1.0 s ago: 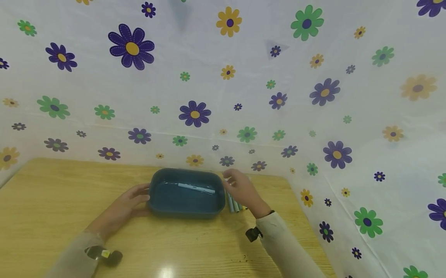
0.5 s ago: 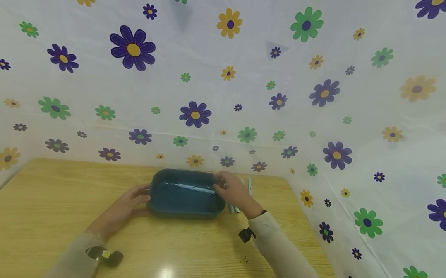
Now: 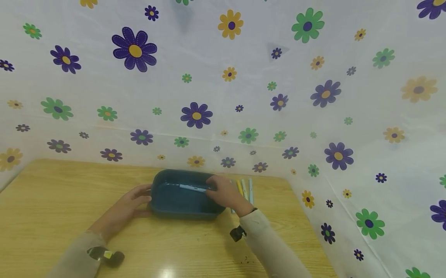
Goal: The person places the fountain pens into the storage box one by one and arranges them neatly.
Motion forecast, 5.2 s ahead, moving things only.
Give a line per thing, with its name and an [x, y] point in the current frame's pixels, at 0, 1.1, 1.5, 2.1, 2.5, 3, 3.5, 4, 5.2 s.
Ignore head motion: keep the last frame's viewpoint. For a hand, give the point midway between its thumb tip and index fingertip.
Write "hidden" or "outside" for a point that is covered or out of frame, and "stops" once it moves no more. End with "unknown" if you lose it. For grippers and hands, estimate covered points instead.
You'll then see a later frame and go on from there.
light blue pen: [197, 188] [193, 190] [191, 190] [182, 192] [179, 197] [186, 205] [187, 201] [195, 189] [220, 181]
right hand: [209, 185] [201, 192] [205, 193] [198, 190] [195, 193] [197, 198] [203, 194] [211, 187] [234, 182]

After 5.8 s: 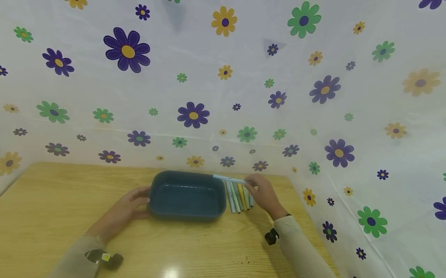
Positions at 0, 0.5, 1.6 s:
light blue pen: [231, 179] [240, 177] [262, 181]
right hand: [244, 182] [253, 180] [266, 186]

